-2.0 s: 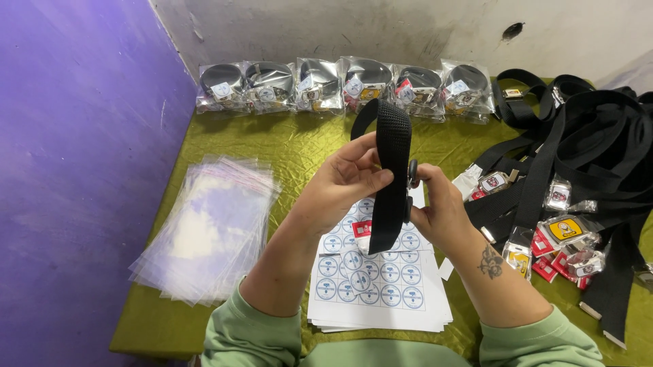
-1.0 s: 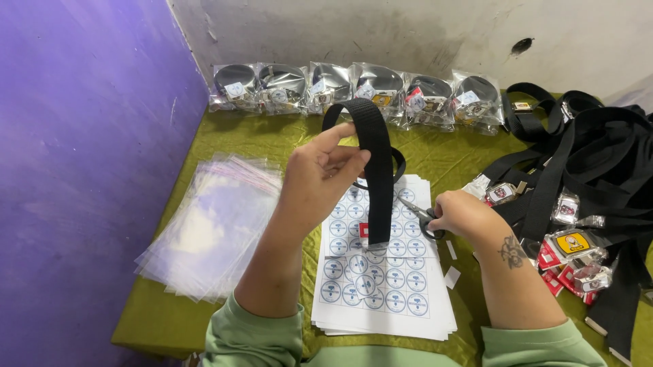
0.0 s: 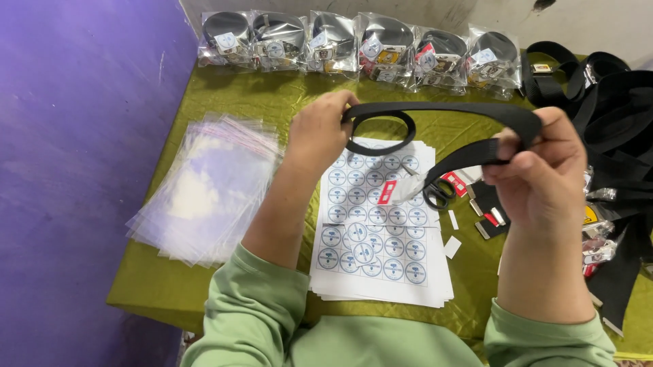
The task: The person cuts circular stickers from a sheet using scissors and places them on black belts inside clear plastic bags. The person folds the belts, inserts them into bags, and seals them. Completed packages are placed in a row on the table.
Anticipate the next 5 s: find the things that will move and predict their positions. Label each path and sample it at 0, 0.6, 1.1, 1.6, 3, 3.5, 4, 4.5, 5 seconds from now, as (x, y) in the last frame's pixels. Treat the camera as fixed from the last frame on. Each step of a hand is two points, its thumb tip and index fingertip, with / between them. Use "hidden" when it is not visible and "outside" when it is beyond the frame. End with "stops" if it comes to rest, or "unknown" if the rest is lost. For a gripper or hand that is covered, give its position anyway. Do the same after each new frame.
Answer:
black belt with yellow buckle and red tag: (444, 110) (425, 96) (436, 94) (419, 119) (420, 155) (388, 156) (391, 148) (391, 161) (399, 161)
left hand: (348, 125)/(357, 112) (249, 72)/(250, 66) (289, 81)/(303, 93) (336, 131)/(340, 139) (356, 169)/(360, 169) (348, 184)/(358, 160) (344, 181)/(350, 155) (342, 181)/(349, 162) (340, 180)/(343, 180)
right hand: (516, 157)/(530, 129) outside (509, 125)/(502, 136) (470, 161)/(493, 176) (458, 133)/(454, 118) (378, 123)/(389, 123) (384, 172)/(374, 167) (406, 161)/(428, 156) (430, 165)/(439, 146)

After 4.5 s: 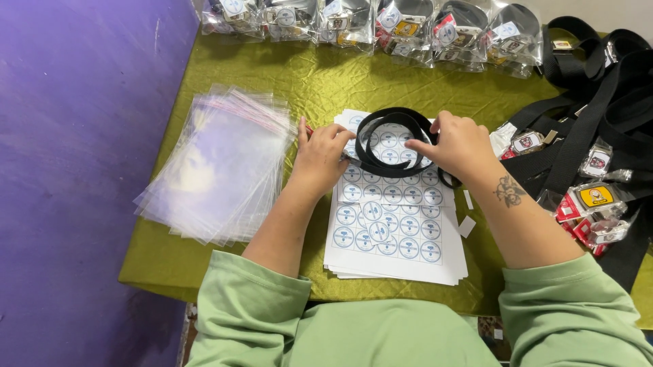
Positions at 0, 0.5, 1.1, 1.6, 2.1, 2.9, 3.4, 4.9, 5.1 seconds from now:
black belt with yellow buckle and red tag: (395, 143) (403, 143) (430, 131) (402, 148) (397, 152) (413, 154) (400, 151) (398, 135) (398, 131)
left hand: (344, 163)/(351, 143) (341, 162)/(345, 162) (339, 159)/(342, 163) (337, 157)/(347, 152) (355, 167)/(367, 154) (342, 166)/(351, 170) (334, 156)/(353, 120) (364, 151)/(364, 141) (362, 151)/(364, 131)
right hand: (411, 144)/(434, 139) (434, 148)/(444, 128) (452, 112)/(448, 95) (421, 140)/(434, 122) (409, 140)/(410, 114) (434, 166)/(435, 138) (409, 141)/(410, 130) (378, 161)/(380, 136) (398, 159)/(391, 137)

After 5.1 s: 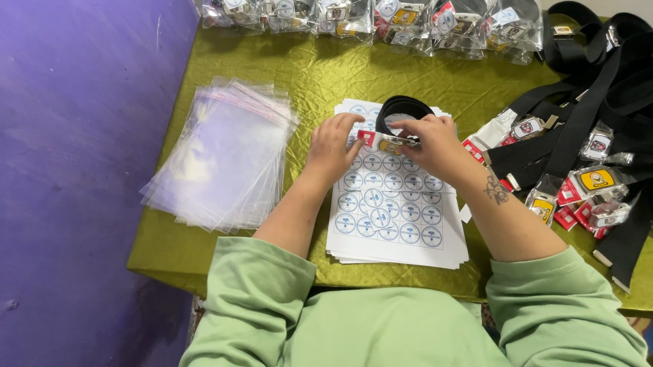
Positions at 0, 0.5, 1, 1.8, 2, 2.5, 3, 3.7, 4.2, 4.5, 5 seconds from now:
black belt with yellow buckle and red tag: (400, 123) (396, 124) (392, 119) (397, 136) stops
left hand: (364, 144)/(366, 124) (378, 153)/(379, 134) (374, 150)/(376, 144) (367, 153)/(383, 132) (368, 153)/(381, 133) (365, 152)/(375, 133) (365, 153)/(375, 138) (363, 152)/(373, 135) (364, 153)/(372, 136) (364, 154)/(373, 136) (309, 121)/(296, 99)
right hand: (400, 151)/(393, 129) (421, 123)/(416, 115) (379, 131)/(377, 126) (407, 122)/(405, 126) (404, 115)/(411, 102) (395, 164)/(397, 141) (403, 173)/(404, 128) (394, 169)/(411, 151) (389, 168)/(403, 155) (390, 167)/(404, 154) (395, 161)/(409, 153)

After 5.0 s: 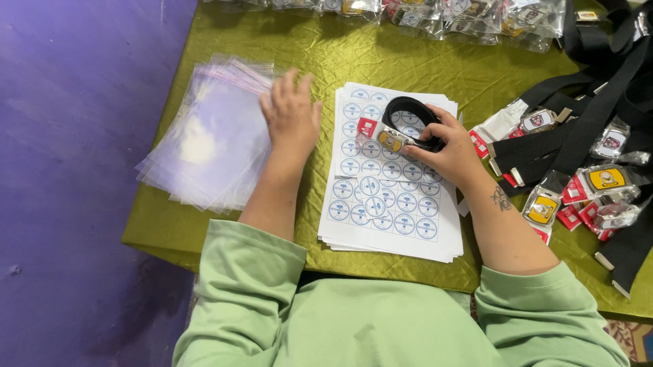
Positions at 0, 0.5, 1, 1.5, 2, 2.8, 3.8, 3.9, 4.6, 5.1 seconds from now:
black belt with yellow buckle and red tag: (408, 126) (407, 127) (411, 126) (434, 105) (412, 116) (407, 114) (404, 140) (403, 139) (444, 105) (443, 106)
clear plastic bag: (230, 133) (240, 124) (284, 79) (323, 110) (329, 98) (329, 98) (329, 98) (329, 98) (329, 98) (338, 78)
left hand: (320, 104)/(308, 80) (248, 103)/(227, 89) (289, 82)/(274, 54) (395, 127)/(385, 98) (399, 136)/(395, 119) (398, 132)/(388, 119) (381, 162)/(388, 141) (382, 160)/(386, 142) (380, 154)/(375, 130) (359, 130)/(368, 124)
right hand: (407, 151)/(422, 144) (408, 152)/(420, 141) (413, 145)/(423, 139) (436, 128)/(444, 128) (413, 151)/(430, 135) (419, 142)/(430, 137) (413, 169)/(417, 144) (411, 171)/(418, 137) (440, 128)/(455, 129) (437, 129)/(454, 130)

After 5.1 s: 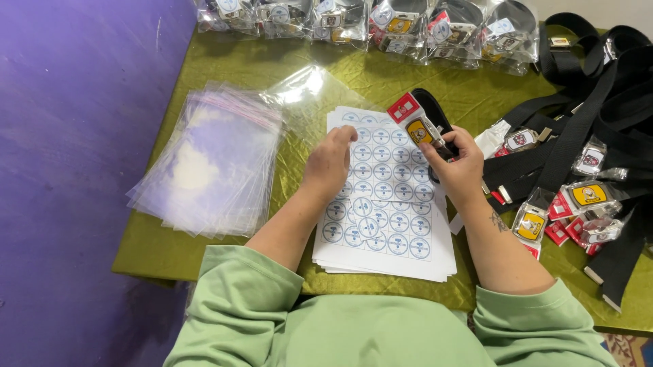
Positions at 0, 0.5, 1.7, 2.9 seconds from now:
black belt with yellow buckle and red tag: (423, 124) (424, 124) (392, 144) (388, 148)
clear plastic bag: (314, 107) (342, 100) (335, 85) (369, 66)
left hand: (345, 148)/(354, 142) (340, 147)/(351, 138) (344, 140)/(357, 117) (348, 137)/(356, 109)
right hand: (419, 146)/(435, 147) (419, 146)/(436, 146) (393, 168)/(408, 166) (400, 158)/(401, 164)

